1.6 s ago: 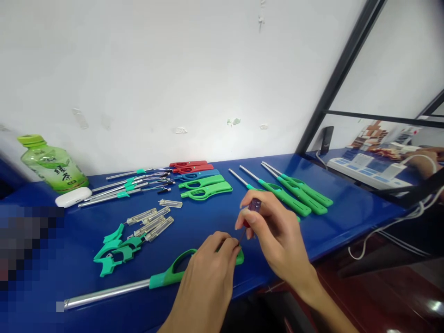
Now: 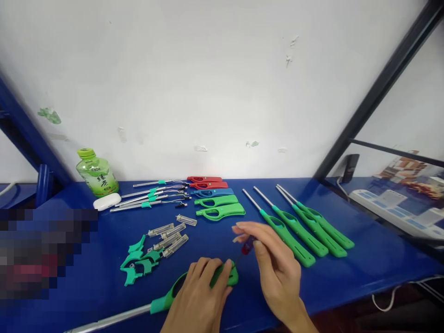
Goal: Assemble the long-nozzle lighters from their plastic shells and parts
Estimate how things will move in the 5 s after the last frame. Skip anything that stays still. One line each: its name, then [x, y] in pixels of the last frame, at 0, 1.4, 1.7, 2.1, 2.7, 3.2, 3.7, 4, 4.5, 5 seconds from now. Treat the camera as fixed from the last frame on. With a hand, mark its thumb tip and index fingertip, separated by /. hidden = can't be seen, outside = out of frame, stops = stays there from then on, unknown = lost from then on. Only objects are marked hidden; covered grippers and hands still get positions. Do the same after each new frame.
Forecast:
assembled green long-nozzle lighter: [169, 300] [169, 294] [168, 293] [169, 293] [169, 291] [169, 293] [170, 291] [169, 294] [171, 285] [337, 202]
small screwdriver with purple and red handle: [245, 251] [241, 246] [239, 243] [240, 244] [239, 243] [239, 244] [242, 242] [262, 231] [229, 234] [229, 234]
left hand: [221, 281]/[233, 262] [221, 279]/[233, 259] [221, 276]/[232, 259] [221, 277]/[233, 260] [222, 274]/[233, 257] [220, 276]/[232, 259] [220, 276]/[233, 261] [218, 277]/[232, 260] [208, 295]/[246, 282] unknown
right hand: [253, 243]/[238, 233] [246, 246]/[233, 237] [248, 244]/[234, 227] [247, 245]/[235, 234] [239, 248]/[236, 233] [244, 242]/[230, 232] [241, 243]/[232, 231] [268, 235]/[271, 231] [254, 275]/[235, 255] [349, 222]/[342, 219]

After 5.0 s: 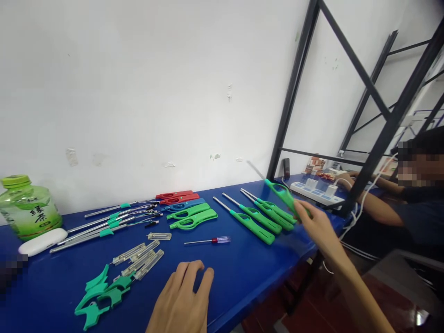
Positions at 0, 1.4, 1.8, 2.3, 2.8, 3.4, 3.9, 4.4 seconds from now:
assembled green long-nozzle lighter: [277, 190] [280, 208] stops
green handle shell base half: [196, 219] [198, 224] [191, 245] [182, 288] [182, 285] [179, 298] [187, 314] [189, 312]
green handle shell cover half: [196, 217] [197, 221] [187, 242] [181, 260] [203, 223] stops
metal nozzle tube with teal collar and wires: [105, 232] [105, 232] [105, 232] [105, 232] [104, 235] [100, 232] outside outside
right hand: [288, 203]/[285, 203] [206, 227]/[202, 217] [200, 252]/[199, 236] [196, 266]/[194, 247] [210, 225]/[209, 214] [187, 304]/[177, 295] [198, 308]/[190, 306] [199, 309]/[191, 304]

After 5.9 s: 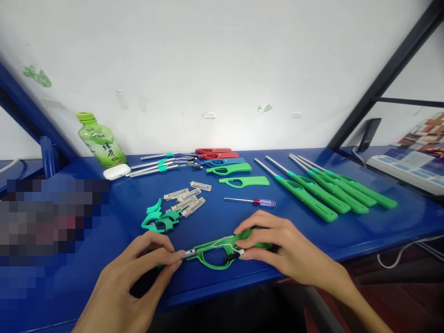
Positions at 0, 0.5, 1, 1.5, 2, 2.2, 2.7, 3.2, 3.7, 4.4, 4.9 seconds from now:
teal plastic trigger: hidden hidden hidden hidden hidden [157, 226] [158, 224] [153, 226] [151, 231] [222, 255] [221, 254]
left hand: [182, 259]/[181, 261] [180, 258]/[181, 265] [179, 262]/[185, 253] [178, 262]/[182, 256] [179, 263]/[182, 256] [175, 260]/[179, 243] [160, 218]/[166, 220] [164, 222]/[166, 225] [167, 223]/[169, 221] [206, 257]/[208, 261] [205, 254]/[209, 261]
right hand: [241, 258]/[237, 254] [241, 257]/[237, 254] [241, 266]/[233, 243] [239, 263]/[220, 242] [237, 258]/[237, 251] [238, 257]/[240, 253] [238, 256]/[239, 253] [238, 256]/[240, 251] [238, 257]/[242, 250] [237, 253]/[241, 247] [241, 248]/[243, 245]

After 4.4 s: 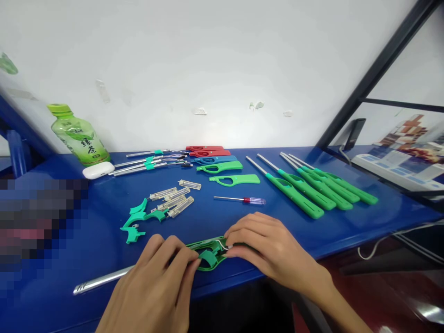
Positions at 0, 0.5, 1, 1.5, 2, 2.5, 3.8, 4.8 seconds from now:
metal nozzle tube with teal collar and wires: [153, 263] [154, 263] [154, 261] [153, 263] [155, 261] [158, 257] [153, 250] [153, 250]
left hand: [192, 260]/[195, 264] [190, 257]/[195, 264] [193, 259]/[195, 264] [196, 258]/[198, 262] [197, 256]/[203, 259] [199, 254]/[206, 256] [175, 254]/[203, 241] [197, 270]/[211, 254]
right hand: [224, 254]/[229, 247] [228, 250]/[230, 245] [225, 255]/[229, 249] [226, 255]/[231, 251] [230, 252]/[232, 251] [232, 247]/[236, 249] [228, 253]/[230, 253] [231, 257]/[229, 257]

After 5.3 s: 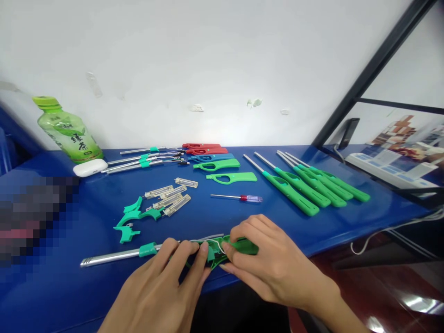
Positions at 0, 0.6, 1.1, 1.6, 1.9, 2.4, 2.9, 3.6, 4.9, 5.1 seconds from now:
metal nozzle tube with teal collar and wires: [148, 251] [146, 251] [145, 257] [148, 262] stops
left hand: [190, 273]/[208, 253] [157, 257]/[174, 241] [149, 260]/[176, 252] [154, 265]/[179, 253] [146, 263]/[179, 253] [144, 263]/[179, 254] [139, 270]/[188, 249] [139, 278]/[193, 249] [138, 280]/[193, 251] [145, 272]/[190, 250]
right hand: [225, 262]/[232, 265] [225, 261]/[228, 257] [225, 260]/[228, 258] [226, 261]/[228, 259] [225, 261]/[226, 252] [224, 257]/[210, 245] [226, 257]/[206, 248] [225, 257]/[210, 248] [230, 241]/[215, 233] [234, 238]/[219, 230]

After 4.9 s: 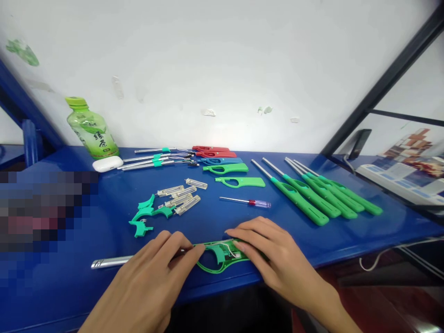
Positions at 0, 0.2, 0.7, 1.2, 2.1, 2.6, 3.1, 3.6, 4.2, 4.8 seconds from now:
clear plastic gas reservoir: [188, 205] [188, 205] [187, 206] [198, 206] [197, 204] [199, 199] [198, 194] [199, 193] [197, 194] [195, 192]
left hand: [150, 273]/[202, 250] [157, 266]/[199, 249] [145, 199]/[152, 208] [142, 210]/[144, 218] [146, 213]/[142, 220] [167, 192]/[167, 199] unknown
right hand: [239, 243]/[224, 234] [243, 240]/[229, 231] [197, 209]/[191, 203] [203, 204]/[202, 204] [206, 201]/[199, 201] [202, 202]/[200, 197] [199, 200]/[197, 193] [200, 197]/[198, 190] [198, 200]/[197, 194] [195, 203]/[187, 191]

